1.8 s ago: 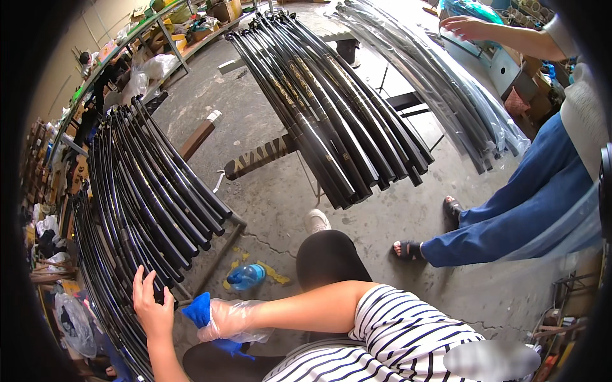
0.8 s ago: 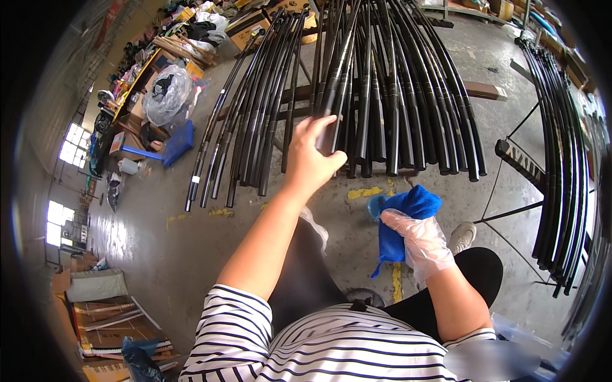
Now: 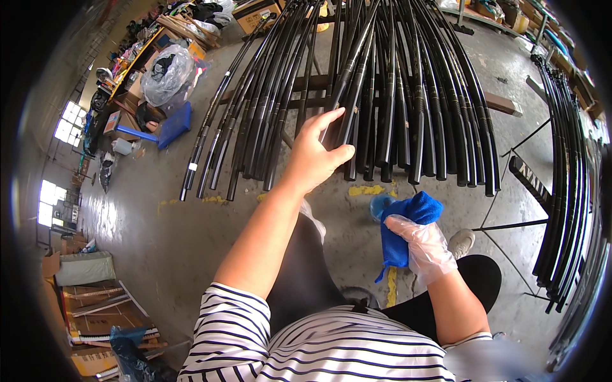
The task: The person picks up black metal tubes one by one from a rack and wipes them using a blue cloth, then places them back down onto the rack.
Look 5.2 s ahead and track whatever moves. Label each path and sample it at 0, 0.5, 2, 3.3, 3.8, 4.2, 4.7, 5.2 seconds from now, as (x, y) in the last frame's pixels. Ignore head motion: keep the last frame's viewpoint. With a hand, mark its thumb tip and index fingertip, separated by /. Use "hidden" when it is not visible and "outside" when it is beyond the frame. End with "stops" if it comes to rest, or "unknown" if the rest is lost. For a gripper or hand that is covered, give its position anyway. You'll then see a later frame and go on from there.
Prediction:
blue cloth: (408, 220) (408, 222) (444, 241) (434, 239) (435, 238) (435, 234) (435, 238) (563, 105)
black metal tube: hidden hidden (255, 95) (232, 95) hidden hidden hidden hidden
black metal tube: hidden hidden hidden (199, 106) (199, 106) (202, 86) (177, 65) (475, 104)
left hand: (348, 150)/(343, 113) (382, 172)/(378, 136) (263, 158)/(266, 155) (249, 180)/(233, 172) (219, 173)/(211, 175) (213, 158)/(203, 165) (206, 144)/(200, 153) (261, 290)/(254, 288)
right hand: (390, 220)/(394, 209) (391, 223)/(393, 213) (436, 228)/(441, 227) (429, 225)/(434, 224) (429, 224)/(435, 226) (429, 224)/(431, 221) (429, 225)/(430, 223) unknown

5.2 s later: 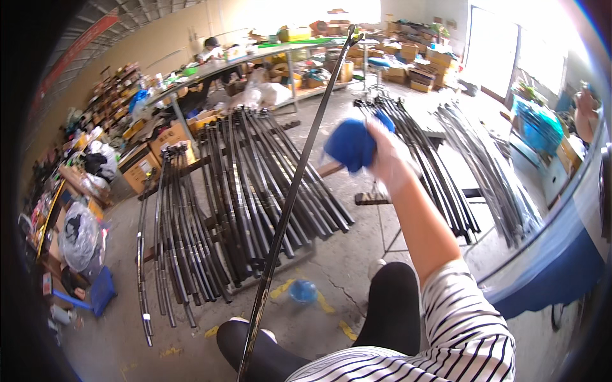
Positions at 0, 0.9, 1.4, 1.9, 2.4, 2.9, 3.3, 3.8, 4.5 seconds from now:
blue cloth: (354, 143) (336, 186) (317, 229) (304, 292) (299, 310) (316, 288) (319, 285) (309, 288) (333, 284)
black metal tube: (292, 196) (329, 301) (317, 253) (303, 177) (197, 209) (224, 194) (211, 210) hidden hidden
left hand: outside outside (301, 354)/(294, 356) (316, 336)/(312, 327) (268, 271)/(265, 270) (233, 223)/(223, 223) (215, 230)/(211, 237) (229, 284)/(218, 270) (217, 256)/(215, 264)

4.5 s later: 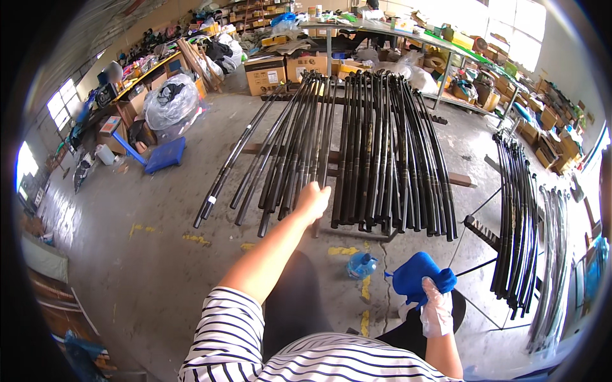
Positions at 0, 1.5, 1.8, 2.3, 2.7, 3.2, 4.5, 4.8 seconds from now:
blue cloth: (420, 276) (552, 173) (529, 181) (431, 234) (415, 251) (387, 281) (393, 272) (395, 271)
black metal tube: (325, 153) (463, 241) (466, 228) (478, 176) (470, 178) (421, 158) (332, 148) (337, 145)
left hand: (328, 188)/(321, 194) (236, 309)/(228, 309) (279, 313)/(263, 315) (362, 298)/(350, 302) (364, 315)/(369, 301) (363, 285)/(362, 257) (324, 189)/(318, 178) (316, 199)/(314, 194)
right hand: (425, 279)/(424, 269) (559, 154)/(559, 172) (538, 154)/(537, 176) (413, 224)/(410, 222) (398, 250)/(388, 251) (364, 279)/(368, 279) (382, 277)/(385, 272) (382, 275)/(386, 269)

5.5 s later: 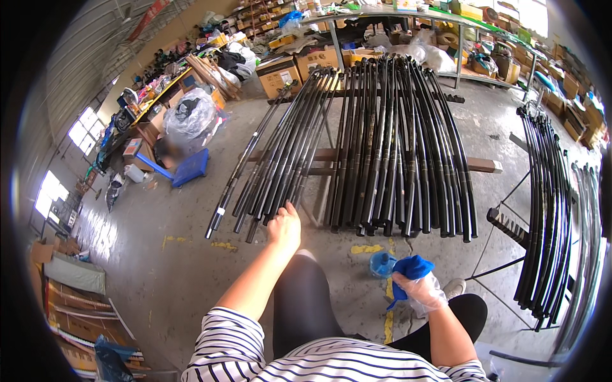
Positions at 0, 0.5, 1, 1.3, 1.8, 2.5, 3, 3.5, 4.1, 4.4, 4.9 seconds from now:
blue cloth: (409, 274) (413, 274) (407, 283) (428, 244) (576, 161) (539, 160) (376, 277) (369, 291) (384, 292) (389, 280) (387, 271)
black metal tube: (312, 143) (307, 151) (359, 165) (430, 192) (472, 253) (452, 243) (426, 168) (346, 156) (293, 116) (323, 143) (327, 153)
left hand: (290, 219)/(287, 205) (299, 223)/(293, 230) (300, 290)/(299, 295) (305, 317)/(302, 321) (250, 319)/(245, 320) (317, 322)/(297, 326) (371, 320)/(375, 304) (359, 275)/(372, 262) (318, 200)/(320, 202) (317, 198)/(308, 196) (300, 202)/(291, 191)
right hand: (396, 277)/(401, 273) (399, 276)/(403, 271) (417, 273)/(410, 268) (446, 241)/(431, 228) (590, 141)/(579, 143) (546, 118)/(548, 151) (348, 272)/(351, 268) (335, 302)/(341, 278) (367, 299)/(370, 288) (382, 279)/(383, 270) (383, 283)/(384, 273)

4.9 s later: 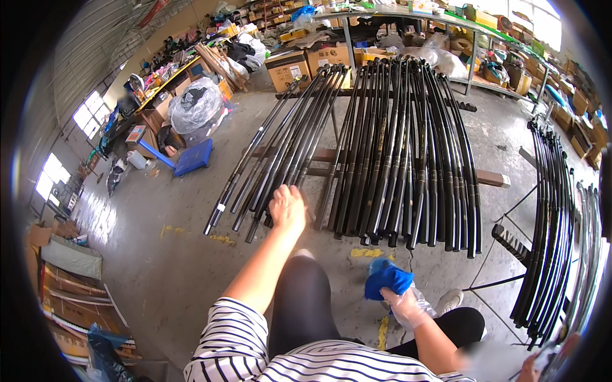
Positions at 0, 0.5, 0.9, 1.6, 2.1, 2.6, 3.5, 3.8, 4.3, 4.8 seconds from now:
blue cloth: (386, 280) (394, 278) (457, 261) (601, 190) (494, 251) (382, 301) (392, 284) (394, 283) (394, 282) (402, 285)
black metal tube: (313, 143) (305, 143) (364, 140) (469, 283) (487, 247) (472, 179) (338, 139) (342, 139) (341, 144) (341, 144)
left hand: (301, 203)/(292, 192) (294, 203)/(289, 206) (285, 285)/(278, 289) (252, 311)/(247, 313) (320, 322)/(334, 298) (350, 289)/(368, 271) (333, 193)/(323, 182) (340, 186)/(330, 182) (290, 216)/(280, 203) (298, 192)/(297, 204)
right hand: (381, 292)/(383, 281) (390, 294)/(390, 280) (464, 285)/(461, 250) unknown

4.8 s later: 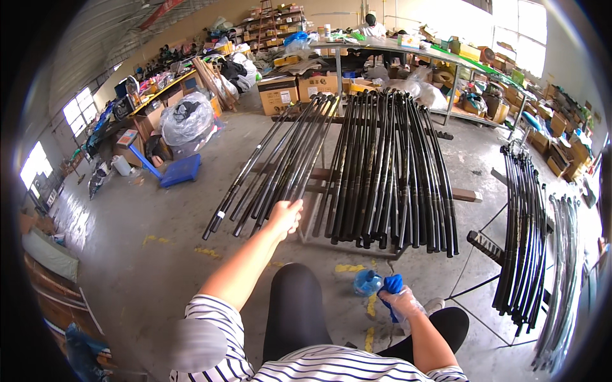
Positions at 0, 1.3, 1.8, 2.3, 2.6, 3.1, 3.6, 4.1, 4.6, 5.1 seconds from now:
blue cloth: (392, 289) (546, 186) (445, 241) (398, 280) (374, 299) (400, 297) (392, 293) (396, 291) (420, 286) (533, 165)
black metal tube: (313, 158) (457, 251) (469, 199) (430, 181) (380, 166) (326, 155) (325, 162) (326, 173) hidden hidden
black metal tube: hidden hidden hidden hidden hidden hidden (307, 161) (307, 163) (332, 129) (438, 237)
left hand: (303, 201)/(301, 212) (266, 324)/(252, 325) (356, 332)/(340, 332) (371, 273)/(385, 256) (390, 253)/(395, 249) (317, 199)/(309, 189) (316, 202)/(309, 198) (289, 207)/(284, 206) (288, 265)/(294, 266) (260, 330)/(252, 327)
right hand: (382, 294)/(386, 294) (568, 157)/(566, 179) (439, 220)/(436, 236) (378, 288)/(378, 279) (358, 304)/(361, 290) (387, 298)/(388, 292) (383, 293)/(383, 290) (385, 291)/(386, 286) (434, 271)/(419, 273) (556, 153)/(544, 148)

